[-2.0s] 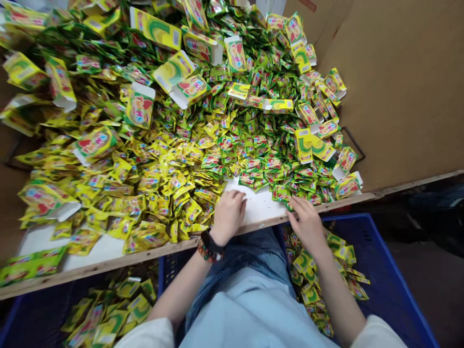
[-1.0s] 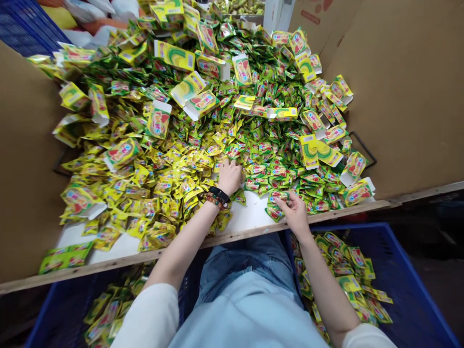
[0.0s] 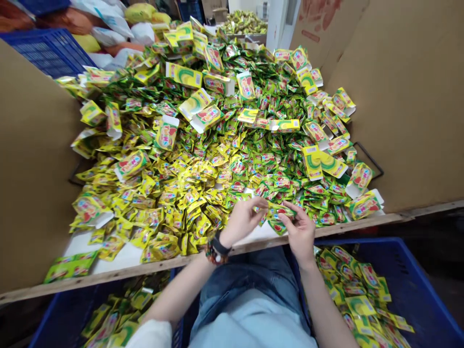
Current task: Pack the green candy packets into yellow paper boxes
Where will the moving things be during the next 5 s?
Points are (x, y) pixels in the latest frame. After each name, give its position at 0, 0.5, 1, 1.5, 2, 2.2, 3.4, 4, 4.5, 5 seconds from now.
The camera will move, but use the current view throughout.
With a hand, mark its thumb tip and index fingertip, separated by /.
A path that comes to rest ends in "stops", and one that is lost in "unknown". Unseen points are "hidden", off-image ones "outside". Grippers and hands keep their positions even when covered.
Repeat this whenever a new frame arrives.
yellow paper candy box: (248, 115) (248, 115) (269, 124) (240, 183) (244, 197) (248, 211) (248, 242) (251, 241) (253, 251) hidden
yellow paper candy box: (262, 124) (252, 149) (243, 173) (234, 197) (230, 197) stops
small bunch of candy packets: (278, 208) (297, 216) (293, 215) (282, 216) (275, 218) (294, 212) hidden hidden hidden hidden
left hand: (263, 204)/(265, 198) (245, 119)/(251, 114) (263, 130)/(272, 115) (231, 199)/(233, 173) (240, 205)/(238, 190) (244, 216)/(244, 196) (259, 247)/(248, 226) (259, 247)/(252, 226) (263, 255)/(255, 230) (229, 233)/(229, 238)
right hand: (280, 214)/(282, 203) (302, 220)/(301, 219) (298, 220)/(298, 218) (284, 222)/(285, 217) (279, 222)/(281, 216) (287, 215)/(292, 208) (256, 241)/(264, 217) (252, 239)/(246, 225) (265, 251)/(256, 236) (257, 211)/(263, 210)

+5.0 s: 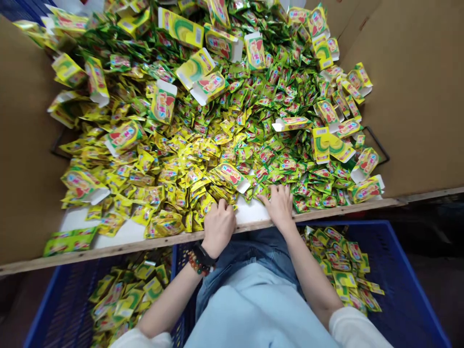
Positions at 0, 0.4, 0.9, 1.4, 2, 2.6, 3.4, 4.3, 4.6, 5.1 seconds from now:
yellow paper candy box: (233, 177) (233, 177) (238, 177) (250, 202) (265, 216) (256, 216) (253, 218) hidden hidden hidden
small bunch of candy packets: (264, 192) (249, 210) (270, 203) (270, 197) hidden hidden hidden hidden hidden hidden
left hand: (232, 212)/(231, 217) (243, 208)/(244, 210) (225, 183)/(243, 172) (254, 212)/(253, 194) (267, 218)/(264, 206) (264, 220)/(255, 203) (261, 224)/(253, 204) (237, 217)/(239, 215) (228, 197)/(234, 191) (256, 212)/(254, 194)
right hand: (261, 191)/(266, 192) (257, 217)/(255, 215) (271, 205)/(271, 198) (276, 204)/(273, 189) (274, 213)/(263, 206) (263, 213)/(255, 200) (254, 222)/(247, 208) unknown

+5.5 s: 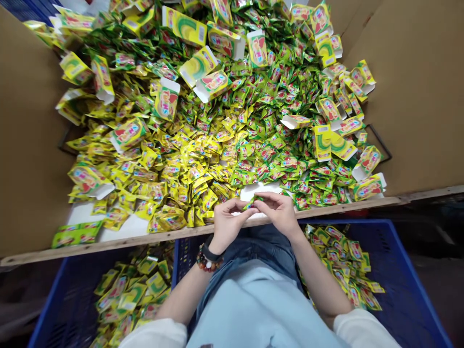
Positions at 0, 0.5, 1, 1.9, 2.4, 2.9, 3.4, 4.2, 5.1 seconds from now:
yellow paper candy box: (296, 122) (296, 122) (296, 122) (296, 122) (296, 118) (281, 164) (246, 186) (256, 211) (256, 214)
small bunch of candy packets: (252, 204) (260, 204) (274, 197) (255, 184) (306, 182) (295, 176) (277, 199) hidden hidden
left hand: (258, 208)/(251, 208) (261, 206)/(257, 207) (231, 196)/(234, 192) (251, 185)/(250, 186) (298, 130)/(285, 115) (270, 167)/(281, 150) (253, 197)/(246, 179) (264, 218)/(258, 198) (263, 220)/(255, 199)
right hand: (254, 204)/(254, 195) (266, 199)/(261, 190) (271, 196)/(271, 195) (256, 189)/(255, 184) (303, 179)/(302, 177) (293, 180)/(288, 179) (281, 200)/(276, 194) (258, 207)/(251, 195) (256, 211)/(250, 197)

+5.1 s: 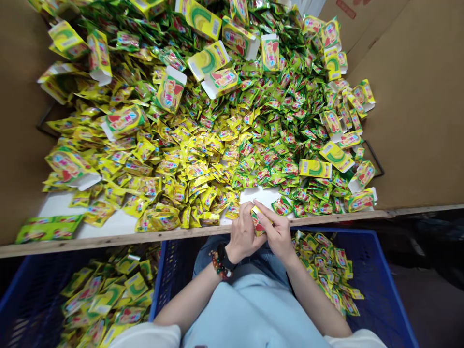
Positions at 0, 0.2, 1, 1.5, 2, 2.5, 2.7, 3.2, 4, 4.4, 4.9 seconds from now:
yellow paper candy box: (220, 81) (220, 81) (220, 81) (220, 81) (220, 81) (228, 96) (233, 131) (244, 145) (255, 215) (258, 220) (257, 215)
small bunch of candy packets: hidden hidden (230, 201) (233, 197) (260, 190) (282, 194) (278, 192) (290, 183) hidden hidden hidden
left hand: (262, 225)/(256, 203) (256, 223)/(254, 203) (221, 203)/(223, 201) (234, 196)/(233, 196) (256, 190)/(257, 196) (231, 107)/(232, 100) (229, 129)/(235, 124) (234, 152)/(245, 134) (258, 220)/(255, 197) (262, 225)/(254, 206) (260, 221)/(255, 199)
right hand: (258, 216)/(252, 201) (254, 224)/(247, 203) (236, 207)/(237, 206) (248, 183)/(244, 186) (264, 194)/(262, 191) (280, 196)/(278, 189) (280, 195)/(278, 189) (290, 184)/(289, 181) (258, 210)/(249, 198) (260, 214)/(256, 196) (257, 209)/(251, 198)

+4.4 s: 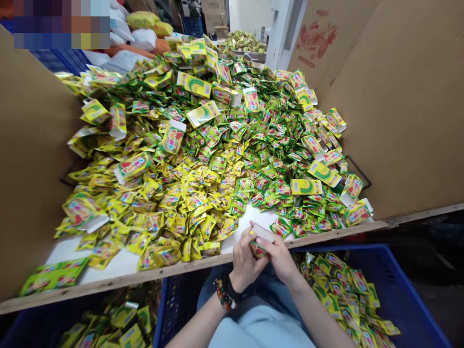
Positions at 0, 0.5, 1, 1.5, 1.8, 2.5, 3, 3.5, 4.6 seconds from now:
yellow paper candy box: (258, 245) (257, 239) (267, 253) hidden hidden hidden hidden hidden hidden
yellow paper candy box: (306, 187) (306, 187) (306, 187) (306, 187) (306, 187) (315, 184) (280, 199) (270, 235) (265, 246)
small bunch of candy packets: hidden hidden hidden (230, 201) (247, 204) (331, 208) (310, 208) (284, 230) hidden
left hand: (263, 249)/(253, 231) (262, 246)/(254, 223) (268, 253)/(261, 228) (227, 198)/(224, 197) (234, 202)/(235, 202) (310, 187)/(316, 183) (280, 209)/(278, 190) (269, 249)/(269, 224) (271, 254)/(262, 232)
right hand: (258, 237)/(254, 220) (256, 233)/(250, 223) (278, 250)/(270, 236) (240, 216)/(228, 202) (248, 210)/(243, 205) (330, 203)/(326, 204) (313, 207)/(310, 199) (281, 229)/(275, 228) (268, 239)/(270, 215)

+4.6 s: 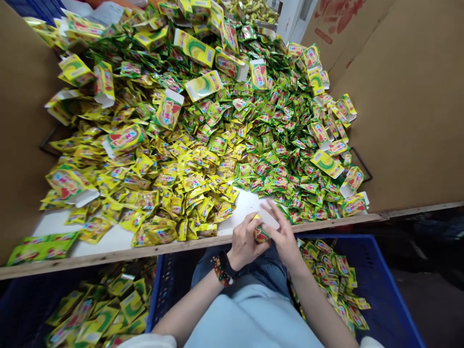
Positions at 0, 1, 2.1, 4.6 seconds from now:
yellow paper candy box: (204, 86) (204, 86) (204, 86) (179, 77)
left hand: (266, 239)/(259, 218) (260, 235)/(261, 217) (220, 217)/(229, 207) (214, 102)/(219, 101)
right hand: (265, 225)/(269, 202) (259, 235)/(256, 220) (295, 200)/(290, 191) (163, 76)/(181, 71)

